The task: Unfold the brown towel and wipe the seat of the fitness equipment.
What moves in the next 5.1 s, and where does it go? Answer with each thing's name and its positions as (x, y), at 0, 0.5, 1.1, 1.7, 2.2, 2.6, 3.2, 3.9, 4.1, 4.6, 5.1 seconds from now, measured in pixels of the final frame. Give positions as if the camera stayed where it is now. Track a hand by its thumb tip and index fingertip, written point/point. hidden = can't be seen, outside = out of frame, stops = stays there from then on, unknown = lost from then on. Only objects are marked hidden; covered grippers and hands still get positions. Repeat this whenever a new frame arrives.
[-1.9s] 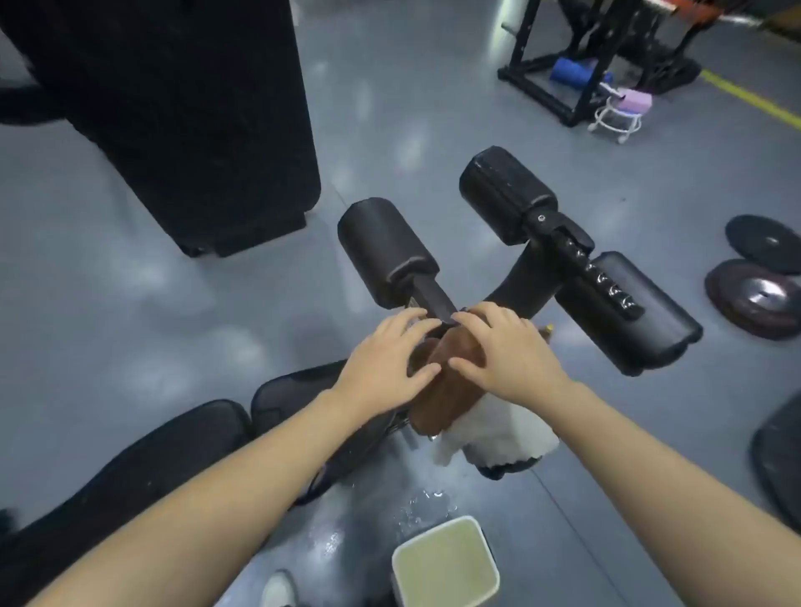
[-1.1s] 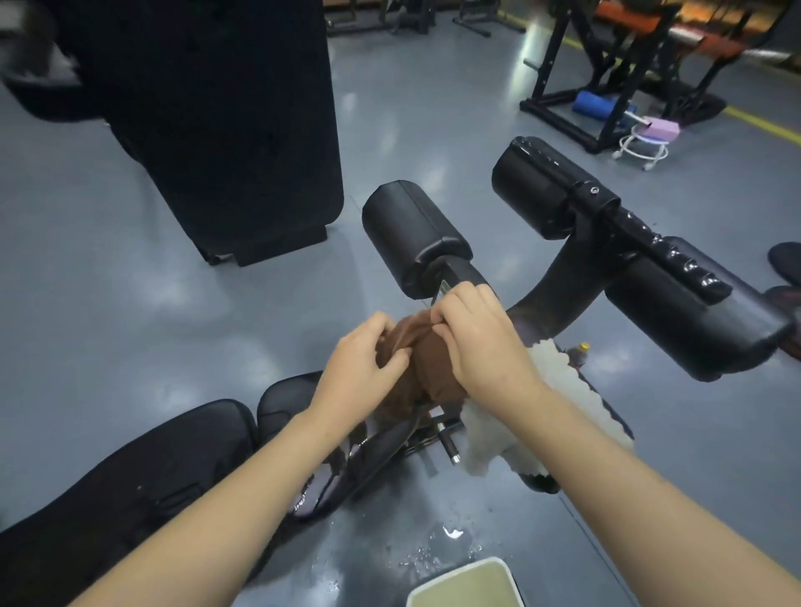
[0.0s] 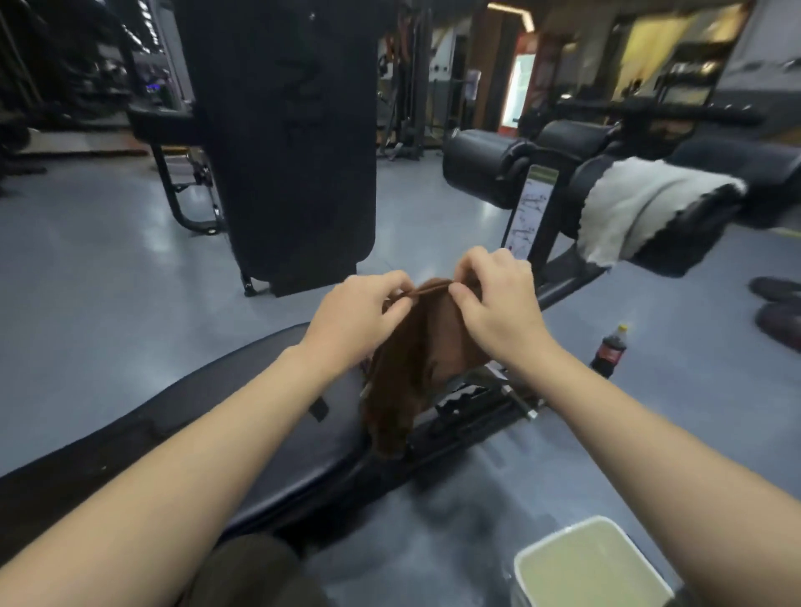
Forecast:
brown towel: (419, 357) (420, 480) (431, 339) (419, 346) (412, 363) (405, 368) (408, 367) (421, 380) (414, 373) (406, 359) (405, 350)
left hand: (410, 297)/(413, 298) (399, 284)/(385, 299) (375, 255)/(370, 264) (391, 308)/(390, 297) (377, 367)/(381, 350) (397, 480)/(400, 466) (379, 441)/(381, 433) (381, 441)/(383, 429) (381, 441)/(385, 425) (381, 431)/(380, 409) (373, 418)/(370, 400)
right hand: (453, 287)/(459, 285) (471, 283)/(497, 271) (466, 279)/(483, 274) (459, 295)/(457, 285) (403, 343)/(400, 327) (396, 358)/(390, 326) (388, 350)/(383, 317) (404, 385)/(391, 353) (392, 381)/(391, 334) (361, 356)/(349, 326) (351, 336)/(361, 302)

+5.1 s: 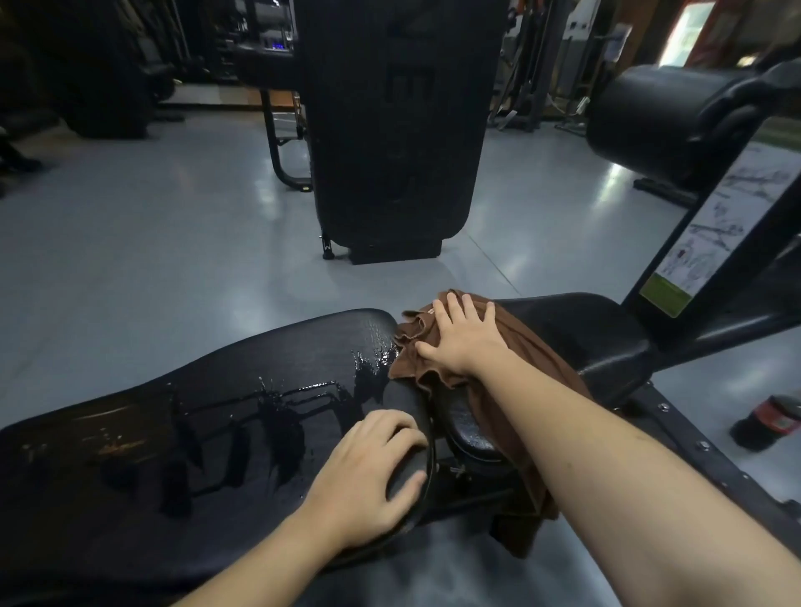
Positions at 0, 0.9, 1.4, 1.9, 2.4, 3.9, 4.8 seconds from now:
brown towel: (486, 375) (525, 365) (527, 368) (502, 414) (553, 369) (477, 341) (576, 343)
left hand: (425, 477)/(425, 448) (421, 470)/(419, 443) (422, 469)/(419, 445) (420, 470)/(420, 446) (409, 457)/(405, 438) stops
right hand: (417, 340)/(438, 296) (518, 338)/(540, 302) (480, 352)/(497, 313) (480, 402)/(488, 351) (544, 343)/(558, 309) (412, 316)/(427, 310) (598, 329)/(643, 323)

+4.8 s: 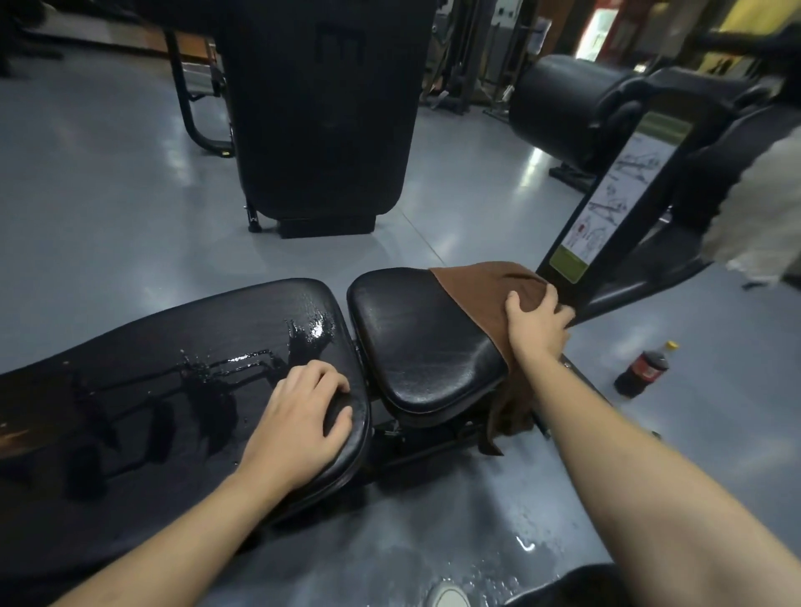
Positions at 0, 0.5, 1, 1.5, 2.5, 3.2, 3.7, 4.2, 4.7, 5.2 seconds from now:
brown towel: (497, 307) (480, 339) (453, 364) (429, 364) (490, 337) (463, 357) (429, 364) (416, 375) (410, 350) (450, 352)
right hand: (514, 293)/(551, 288) (484, 349)/(506, 320) (431, 409)/(431, 352) (379, 406)/(374, 342) (529, 378)/(504, 290) (453, 430)/(431, 337) (380, 417)/(368, 335) (365, 381)/(354, 318) (349, 315)/(344, 284) (400, 273)/(417, 271)

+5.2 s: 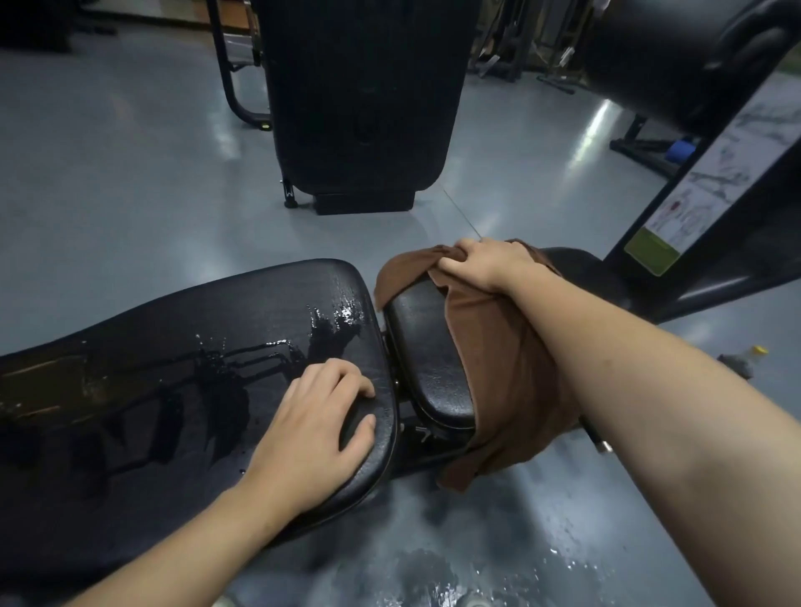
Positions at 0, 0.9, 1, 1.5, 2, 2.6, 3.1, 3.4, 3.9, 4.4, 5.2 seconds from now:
brown towel: (494, 350) (556, 324) (564, 333) (495, 377) (473, 379) (474, 376) (452, 468) (346, 600) (190, 580) (257, 424) (282, 419)
left hand: (369, 420)/(368, 404) (369, 423)/(366, 405) (370, 423)/(367, 404) (368, 423)/(365, 405) (374, 414)/(371, 390) (464, 371)/(441, 328) (384, 383)/(421, 369) (222, 465)/(228, 470) (46, 351)/outside (167, 293)/(178, 287) (352, 432)/(339, 362)
right hand: (439, 257)/(459, 254) (539, 302)/(583, 276) (529, 315)/(568, 287) (442, 382)/(451, 330) (465, 349)/(470, 321) (495, 334)/(496, 316) (516, 351)/(505, 341) (488, 411)/(469, 413) (309, 309)/(315, 321) (328, 283)/(325, 279) (425, 386)/(429, 340)

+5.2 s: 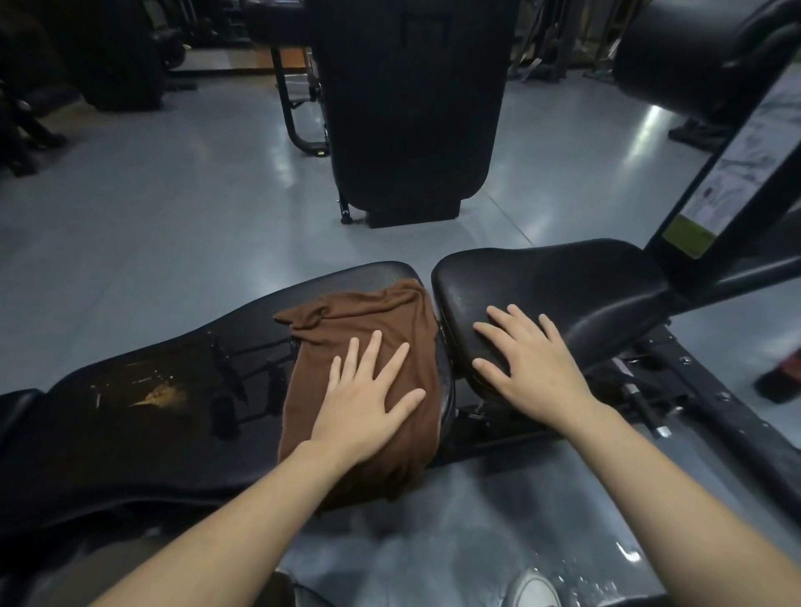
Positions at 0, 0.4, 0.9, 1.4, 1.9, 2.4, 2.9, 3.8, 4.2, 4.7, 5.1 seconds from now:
brown towel: (363, 382) (384, 403) (382, 388) (366, 383) (326, 382) (335, 389) (328, 391) (300, 393) (294, 406) (281, 407) (259, 401)
left hand: (418, 390)/(404, 340) (432, 345)/(423, 308) (407, 292)/(397, 269) (372, 346)/(377, 313) (351, 396)/(357, 352) (368, 309)/(361, 282) (352, 293)/(344, 274) (336, 394)/(338, 353) (314, 322)/(306, 299) (293, 335)/(287, 310) (282, 400)/(283, 361)
right hand: (476, 356)/(478, 322) (468, 345)/(467, 315) (450, 334)/(456, 308) (392, 341)/(400, 316) (389, 352)/(400, 324) (382, 355)/(396, 329) (386, 357)/(394, 327) stops

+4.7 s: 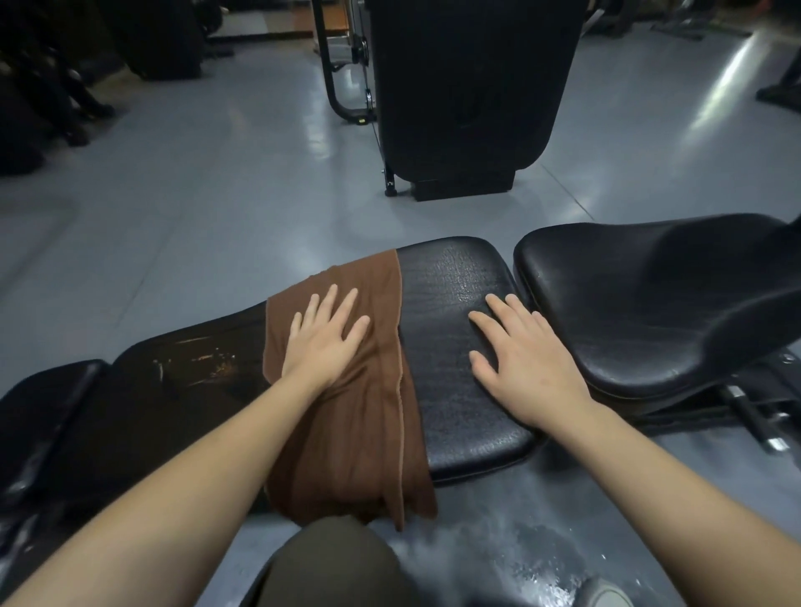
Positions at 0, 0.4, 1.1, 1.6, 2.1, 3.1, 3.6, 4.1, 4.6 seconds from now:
brown towel: (348, 394) (332, 389) (328, 401) (325, 399) (322, 388) (360, 382) (342, 387) (322, 394) (296, 400)
left hand: (362, 317)/(352, 288) (359, 391)/(354, 345) (351, 324)/(341, 296) (345, 327)/(335, 300) (360, 395)/(360, 349) (406, 338)/(407, 301) (372, 389)/(371, 345) (332, 325)/(321, 299) (304, 348)/(292, 318)
right hand: (475, 351)/(478, 315) (474, 352)/(478, 312) (471, 352)/(476, 317) (438, 354)/(450, 312) (441, 352)/(450, 311) (460, 344)/(456, 311) (458, 347)/(455, 312) (445, 351)/(455, 327) (407, 356)/(411, 317)

